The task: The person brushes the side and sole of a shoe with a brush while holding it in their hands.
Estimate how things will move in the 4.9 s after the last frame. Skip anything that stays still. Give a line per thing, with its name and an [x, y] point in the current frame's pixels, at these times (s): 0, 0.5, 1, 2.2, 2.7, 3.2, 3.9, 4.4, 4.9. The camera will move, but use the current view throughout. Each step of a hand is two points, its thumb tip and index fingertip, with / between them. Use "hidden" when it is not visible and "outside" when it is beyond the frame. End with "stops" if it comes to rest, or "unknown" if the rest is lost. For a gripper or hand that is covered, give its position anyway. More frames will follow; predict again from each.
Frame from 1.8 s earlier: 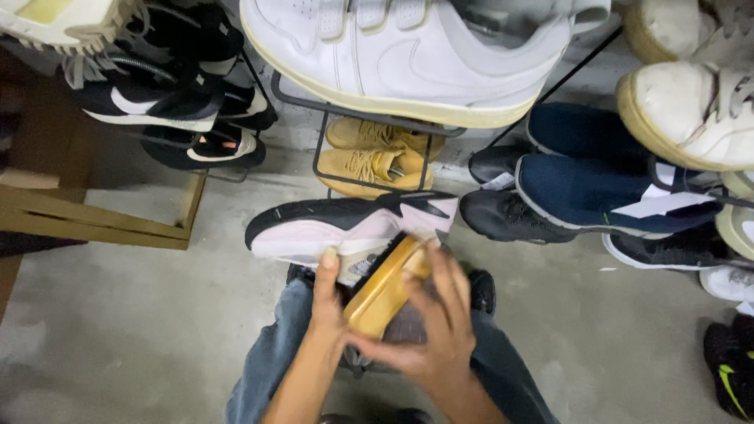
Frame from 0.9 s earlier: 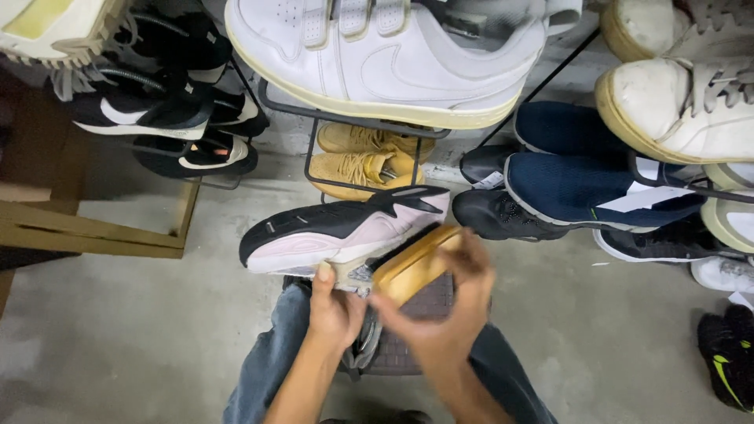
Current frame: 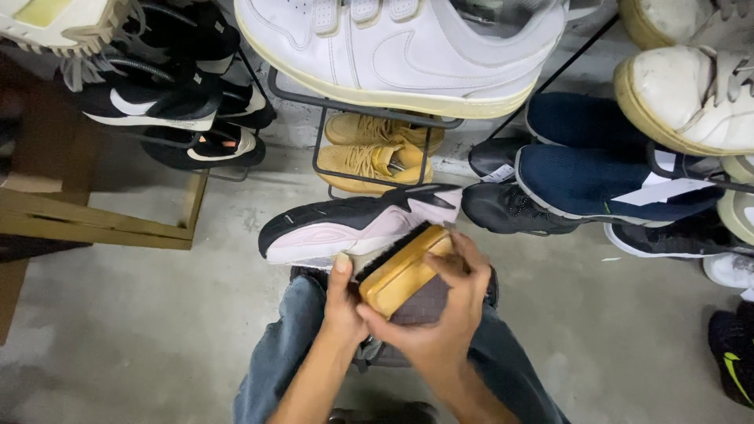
pink, beige and black sneaker: [358, 230] [359, 233] [364, 239] [374, 240] [378, 243] [371, 238] stops
wooden shoe brush: [404, 267] [422, 255] [437, 253] [424, 265] [448, 253] [403, 278] [394, 284] [420, 262] [397, 293]
left hand: [343, 258]/[383, 240] [322, 273]/[349, 231] [335, 264]/[364, 234] [351, 272]/[360, 220] [353, 276]/[360, 214] [340, 260]/[356, 220] [338, 254]/[371, 230] [334, 263]/[349, 213] [337, 257]/[351, 207]
right hand: [364, 302]/[430, 259] [383, 283]/[449, 243] [395, 286]/[467, 239] [379, 304]/[465, 259] [404, 287]/[487, 246] [364, 324]/[434, 279] [362, 337]/[419, 277] [385, 302]/[451, 242] [364, 344]/[423, 273]

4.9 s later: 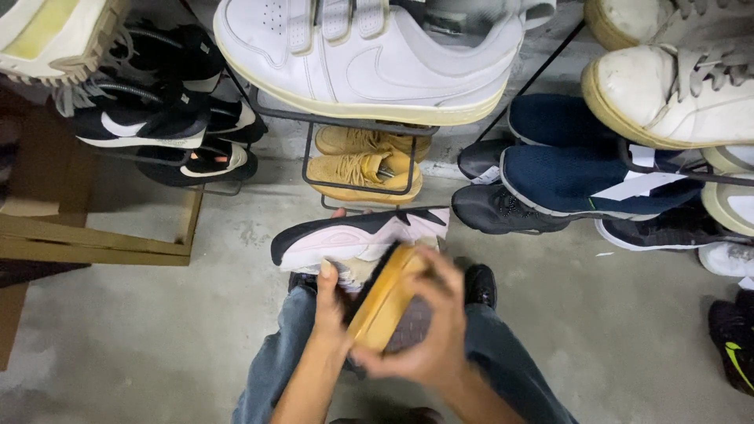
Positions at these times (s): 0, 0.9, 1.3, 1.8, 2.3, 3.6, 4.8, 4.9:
pink, beige and black sneaker: [358, 245] [356, 244] [356, 248] [352, 244] [351, 246] [343, 254] [323, 261] [321, 262]
wooden shoe brush: [385, 297] [409, 274] [417, 270] [383, 305] [381, 306] [379, 310] [368, 313] [384, 295]
left hand: [325, 264]/[339, 215] [318, 271]/[337, 213] [317, 269]/[339, 214] [309, 260]/[337, 211] [299, 261]/[334, 216] [285, 252]/[320, 223] [254, 262]/[288, 230] [251, 263]/[292, 229]
right hand: [356, 348]/[409, 276] [378, 314]/[448, 242] [386, 309]/[450, 253] [357, 357]/[404, 287] [357, 363]/[397, 292] [360, 365]/[393, 296] [350, 379]/[378, 299] [355, 339]/[410, 281]

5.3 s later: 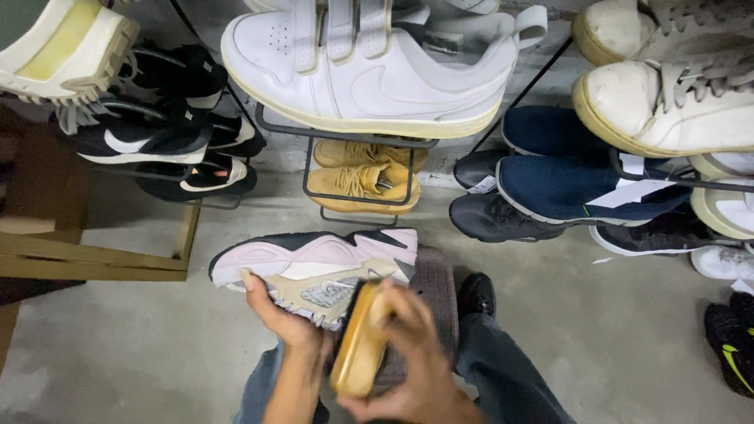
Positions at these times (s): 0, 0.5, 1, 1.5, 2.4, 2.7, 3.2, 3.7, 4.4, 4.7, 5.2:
pink, beige and black sneaker: [316, 271] [325, 264] [323, 257] [331, 259] [324, 258] [327, 264] [332, 257] [326, 260] [320, 266] stops
wooden shoe brush: [362, 337] [399, 301] [371, 331] [421, 296] [438, 276] [440, 283] [437, 283] [450, 281] [438, 278] [441, 277] [427, 275]
left hand: [247, 278]/[290, 240] [253, 272]/[287, 235] [250, 266]/[293, 225] [251, 272]/[292, 229] [245, 280]/[279, 233] [247, 279]/[281, 232] [251, 276]/[281, 231] [251, 284]/[277, 237] [244, 289]/[267, 242] [248, 289]/[276, 239] [250, 292]/[267, 239]
right hand: [342, 401]/[378, 313] [377, 349]/[427, 282] [352, 387]/[385, 315] [393, 339]/[452, 281] [445, 281]/[471, 266] [453, 280]/[453, 276] [444, 284]/[453, 273] [467, 301]/[467, 264] [445, 303]/[466, 257] [451, 293]/[464, 264] [433, 281]/[449, 268]

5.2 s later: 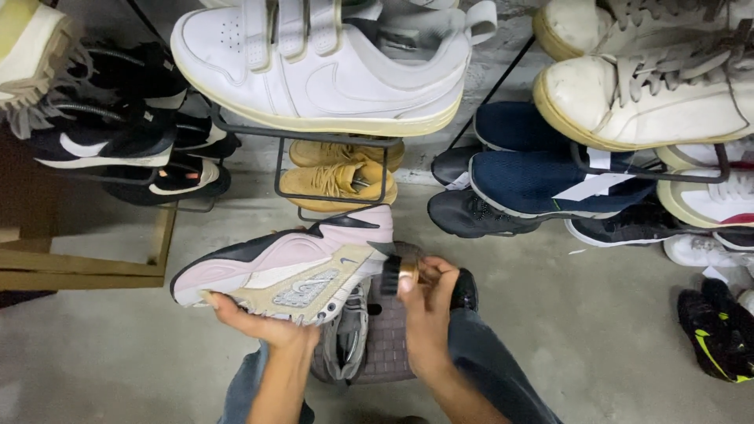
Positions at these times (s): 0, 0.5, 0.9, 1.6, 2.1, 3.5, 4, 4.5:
pink, beige and black sneaker: [289, 266] [303, 268] [305, 270] [328, 264] [327, 272] [332, 262] [332, 256] [328, 264]
wooden shoe brush: [401, 274] [399, 277] [357, 314] [381, 295] [409, 271] [406, 277] [383, 298] [417, 264]
left hand: [213, 300]/[234, 244] [242, 292]/[265, 234] [258, 292]/[280, 233] [307, 291]/[314, 235] [295, 288]/[324, 232] [286, 287]/[305, 243] [307, 295]/[322, 264] [341, 290]/[306, 243]
right hand: [406, 280]/[423, 266] [373, 302]/[419, 271] [332, 378]/[374, 308] [351, 340]/[409, 279] [377, 310]/[441, 259] [370, 310]/[435, 267] [348, 339]/[415, 282] [391, 283]/[447, 272]

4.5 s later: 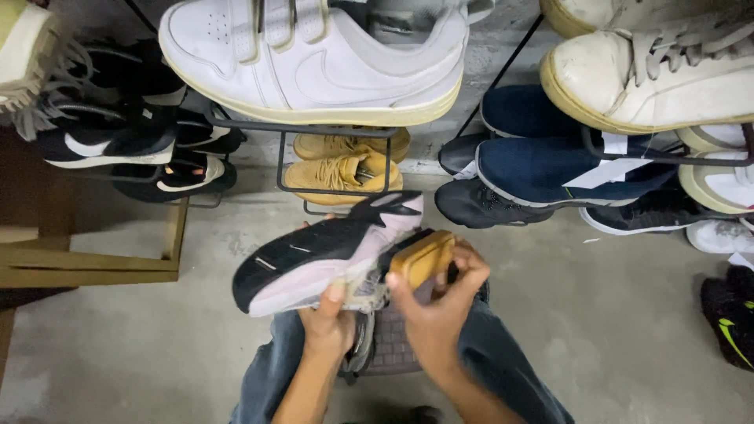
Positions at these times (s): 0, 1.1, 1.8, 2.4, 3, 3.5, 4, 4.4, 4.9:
pink, beige and black sneaker: [330, 258] [329, 250] [320, 241] [315, 238] [316, 243] [310, 243] [309, 246] [312, 245] [313, 241]
wooden shoe brush: [421, 258] [418, 251] [422, 252] [415, 262] [435, 253] [428, 253] [429, 260] [424, 250] [427, 251]
left hand: [342, 285]/[308, 236] [331, 277]/[301, 226] [288, 266]/[318, 231] [268, 261]/[303, 225] [256, 262]/[298, 230] [252, 269]/[297, 233] [256, 270]/[299, 221] [271, 271]/[311, 232] [269, 268]/[304, 228]
right hand: [393, 277]/[452, 266] [418, 254]/[455, 248] [439, 233]/[444, 253] [441, 241]/[429, 246] [451, 256]/[446, 240] [434, 253]/[440, 245] [436, 269]/[459, 241] [430, 248]/[450, 241] [414, 264]/[457, 240]

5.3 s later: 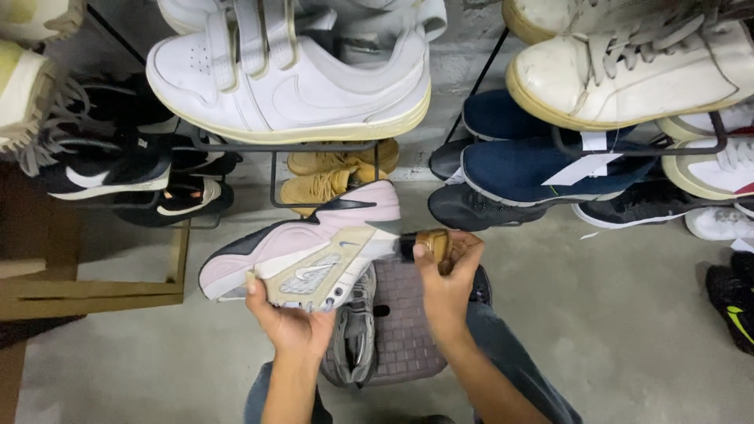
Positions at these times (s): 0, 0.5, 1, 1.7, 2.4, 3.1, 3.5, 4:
wooden shoe brush: [425, 246] [420, 250] [415, 248] [415, 254] [398, 264] [386, 268] [393, 261] [382, 272]
left hand: [250, 281]/[293, 238] [255, 289]/[292, 242] [262, 287]/[292, 244] [252, 283]/[290, 238] [288, 279]/[314, 251] [294, 278]/[312, 250] [299, 275]/[318, 246] [318, 272]/[317, 248]
right hand: [420, 248]/[451, 238] [401, 262]/[447, 237] [418, 244]/[440, 245] [421, 259]/[440, 244] [372, 295]/[428, 250] [366, 300]/[411, 246] [370, 285]/[423, 243] [358, 308]/[410, 251]

